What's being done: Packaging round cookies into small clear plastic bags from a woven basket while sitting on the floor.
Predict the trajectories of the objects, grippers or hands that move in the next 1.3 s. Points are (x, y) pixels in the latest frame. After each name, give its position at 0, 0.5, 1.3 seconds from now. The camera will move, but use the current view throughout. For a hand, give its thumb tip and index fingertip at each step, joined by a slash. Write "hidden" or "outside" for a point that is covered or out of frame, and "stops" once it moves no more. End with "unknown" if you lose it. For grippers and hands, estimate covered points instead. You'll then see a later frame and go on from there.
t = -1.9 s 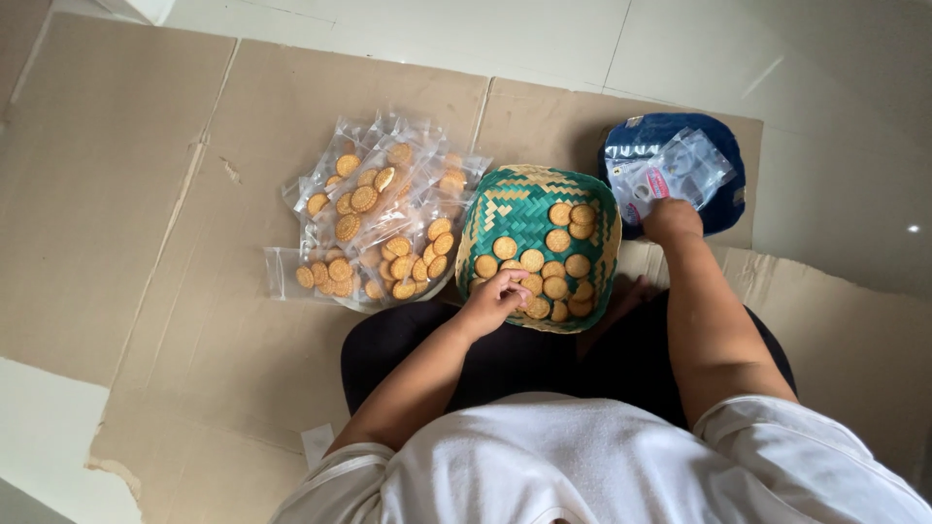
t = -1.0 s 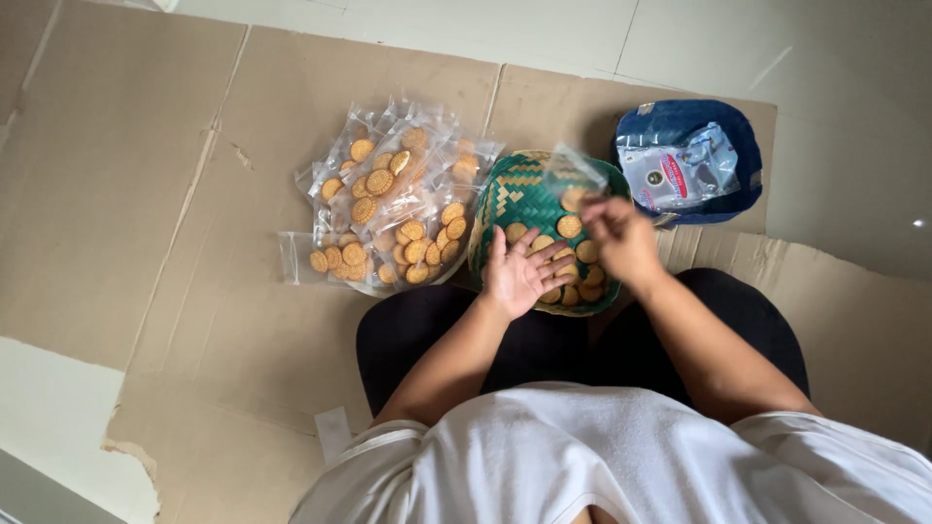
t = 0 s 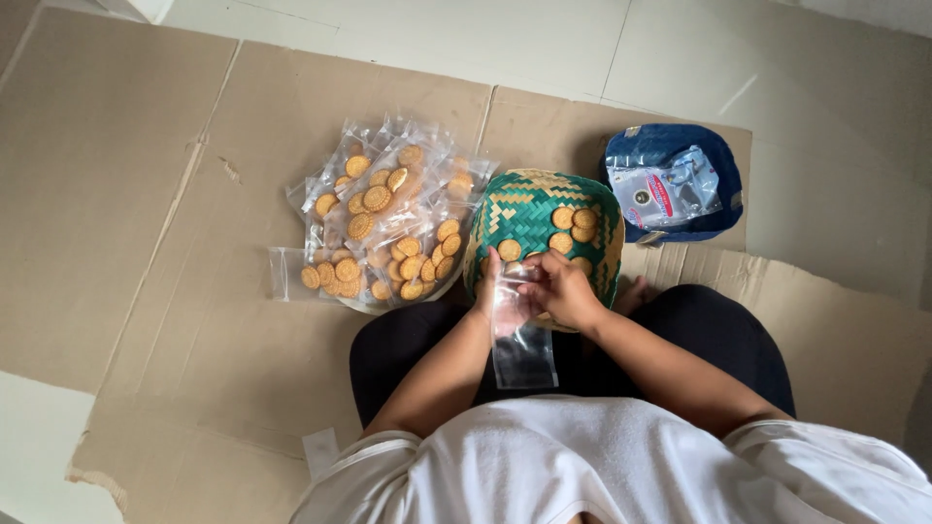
left hand: (494, 245)/(537, 262) (500, 243)/(534, 271) (513, 250)/(542, 264)
right hand: (518, 292)/(524, 264) (527, 275)/(527, 249) (537, 272)/(545, 266)

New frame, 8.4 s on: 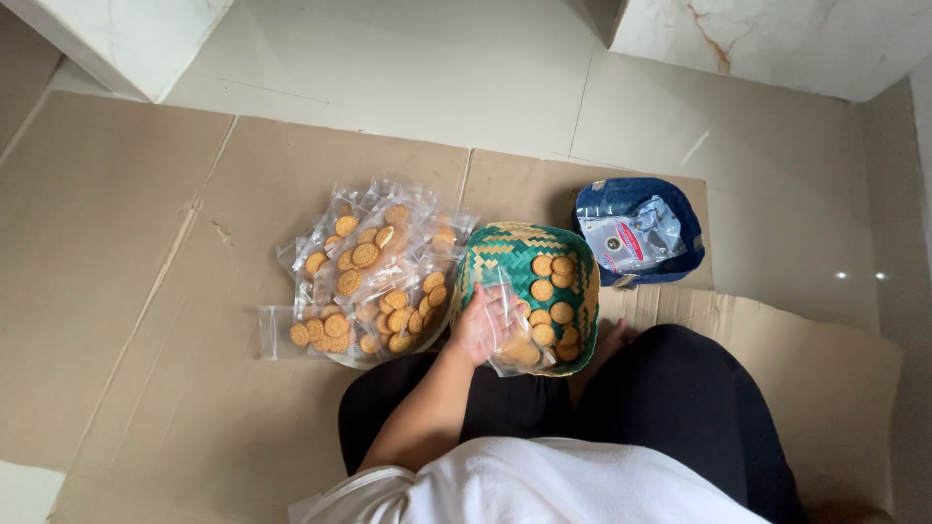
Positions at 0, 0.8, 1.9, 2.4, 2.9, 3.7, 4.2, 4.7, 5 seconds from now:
small clear zip bag: (510, 323) (508, 372) (539, 300) (550, 297) (545, 284) (530, 347) (519, 319) (511, 326) (518, 322)
left hand: (471, 281)/(499, 288) (521, 316)/(539, 333) (498, 301)/(501, 298) (507, 314)/(509, 315) (502, 298)/(503, 291) (533, 316)/(545, 332) (492, 282)/(526, 298) (494, 287)/(532, 297) (500, 287)/(532, 295)
right hand: (895, 477)/(929, 462) (541, 358)/(542, 348) (569, 290)/(569, 302) (581, 285)/(579, 301) (584, 286)/(579, 295) (566, 343)/(568, 343) (528, 301)/(533, 294) (540, 303)/(546, 303) (543, 294)/(551, 292)

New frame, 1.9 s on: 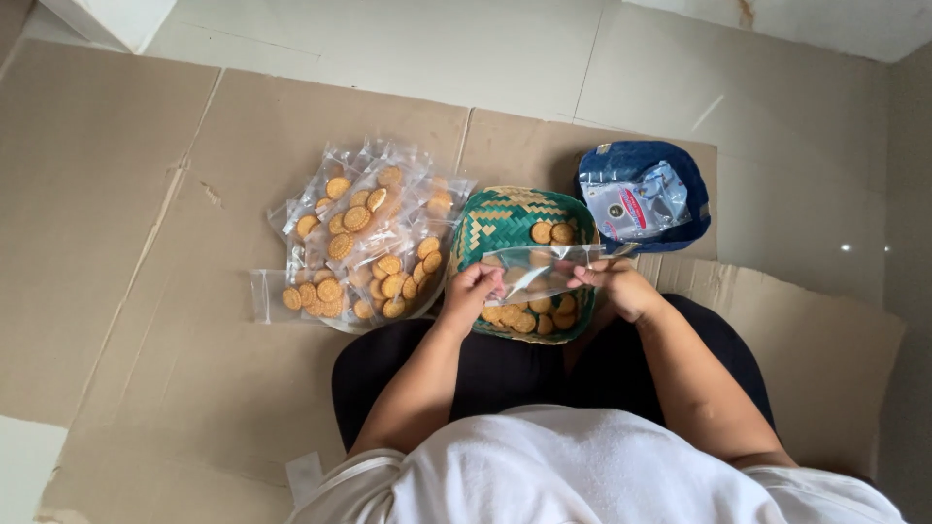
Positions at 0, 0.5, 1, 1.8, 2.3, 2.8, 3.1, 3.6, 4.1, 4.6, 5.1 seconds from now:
small clear zip bag: (542, 272) (553, 270) (548, 257) (530, 323) (519, 294) (510, 302) (517, 298) (518, 297) (510, 293) (495, 283) (501, 292)
left hand: (499, 273)/(502, 270) (508, 287)/(510, 288) (503, 270)/(504, 263) (534, 291)/(547, 306) (491, 255)/(528, 271) (494, 260)/(534, 270) (500, 260)/(534, 268) (484, 252)/(535, 261) (486, 256)/(524, 260) (454, 247)/(505, 251) (466, 250)/(515, 263)
right hand: (574, 263)/(573, 275) (586, 258)/(584, 274) (589, 259)/(584, 269) (568, 319)/(571, 319) (528, 275)/(535, 268) (542, 279)/(548, 279) (545, 270)/(554, 267) (533, 266)/(534, 259) (524, 245)/(522, 226) (537, 303)/(539, 294) (556, 267)/(555, 261)

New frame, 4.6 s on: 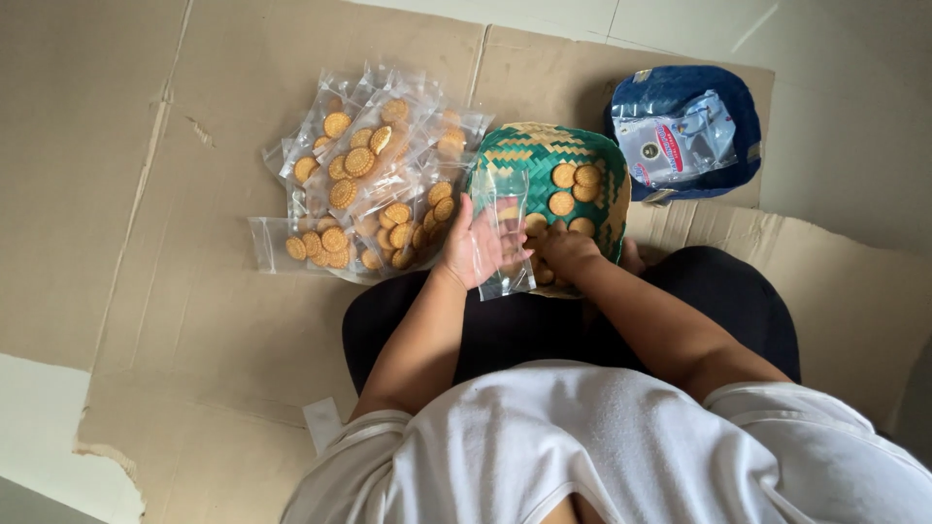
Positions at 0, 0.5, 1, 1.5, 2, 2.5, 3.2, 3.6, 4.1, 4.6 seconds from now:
small clear zip bag: (502, 233) (508, 242) (514, 251) (515, 258) (519, 269) (521, 264) (519, 255) (515, 255) (513, 256) (515, 264)
round golden cookie: hidden (579, 198) (589, 171) (580, 182) (553, 224) (535, 255) (529, 247) (525, 246) (526, 250) (529, 259)
round golden cookie: hidden hidden hidden hidden hidden hidden hidden hidden (561, 202) (543, 240)
left hand: (458, 194)/(513, 198) (470, 197)/(523, 211) (484, 199)/(538, 222) (495, 207)/(544, 232) (529, 246)/(550, 244) (528, 249)/(550, 236) (515, 246)/(541, 221) (512, 246)/(539, 221) (512, 248)/(540, 226) (519, 245)/(541, 236)
right hand: (547, 253)/(550, 243) (568, 215)/(567, 208) (596, 183)/(600, 171) (587, 181)/(598, 166) (556, 227)/(556, 210) (567, 203)/(557, 195) (564, 238)/(567, 235) (564, 255)/(567, 250) (569, 199)/(566, 186) (547, 225)/(538, 226)

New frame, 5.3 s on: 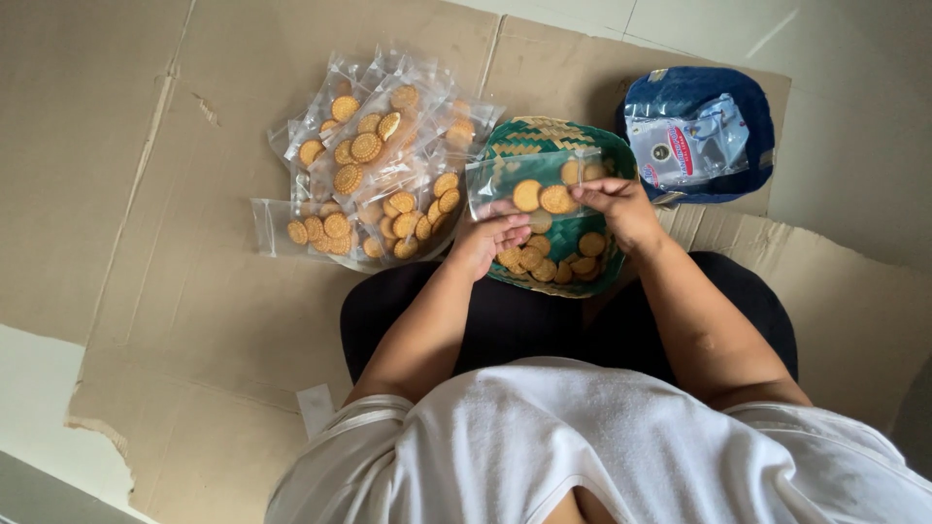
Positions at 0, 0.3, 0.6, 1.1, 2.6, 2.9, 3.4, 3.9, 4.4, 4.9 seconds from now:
small clear zip bag: (534, 183) (538, 195) (540, 194) (536, 200) (525, 216) (529, 219) (524, 218) (516, 226) (535, 216) (529, 226)
round golden cookie: (527, 195) (516, 196) (524, 194) (519, 209) (519, 204) (517, 209) (512, 206) (508, 212) (525, 206) (512, 215)
round golden cookie: (556, 199) (535, 206) (542, 204) (539, 206) (525, 227) (527, 232) (519, 231) (509, 237) (523, 228) (517, 237)
left hand: (514, 217)/(513, 208) (514, 214)/(505, 212) (506, 205)/(505, 205) (523, 231)/(513, 217) (518, 215)/(507, 220) (521, 219)/(509, 227) (522, 218)/(511, 222) (514, 219)/(514, 220) (517, 223)/(513, 218) (512, 222)/(507, 218)
right hand: (571, 192)/(575, 186) (561, 216)/(557, 201) (565, 218)/(560, 196) (561, 225)/(555, 211) (542, 232)/(535, 216) (559, 234)/(540, 218) (545, 237)/(537, 226) (559, 256)/(530, 232) (571, 240)/(543, 224) (554, 249)/(535, 225)

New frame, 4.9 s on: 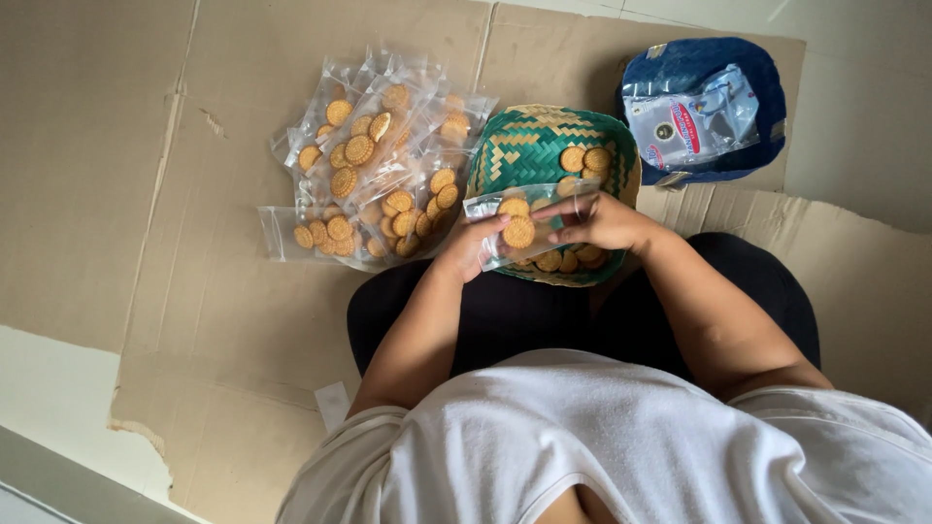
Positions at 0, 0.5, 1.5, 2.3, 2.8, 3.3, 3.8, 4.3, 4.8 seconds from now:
small clear zip bag: (530, 220) (521, 230) (502, 174) (488, 173) (493, 178) (499, 183) (503, 189) (499, 189) (508, 203)
round golden cookie: (513, 210) (505, 222) (470, 192) (460, 191) (465, 191) (466, 193) (472, 198) (469, 197) (478, 205)
round golden cookie: (518, 231) (512, 243) (490, 201) (479, 200) (484, 204) (484, 206) (488, 213) (487, 211) (494, 219)
round golden cookie: hidden hidden hidden hidden hidden (587, 153) (579, 159) (565, 168) (538, 209)
left hand: (513, 217)/(508, 213) (512, 221)/(513, 212) (474, 189)/(474, 171) (464, 188)/(462, 173) (468, 189)/(466, 174) (471, 191)/(471, 178) (475, 196)/(477, 183) (475, 195)/(475, 180) (488, 202)/(488, 187)
right hand: (556, 243)/(535, 219) (545, 245)/(527, 233) (589, 165)/(583, 161) (557, 239)/(563, 215) (565, 226)/(573, 223) (598, 157)/(602, 143) (593, 160)/(596, 149) (568, 178)/(583, 157) (560, 181)/(556, 173)

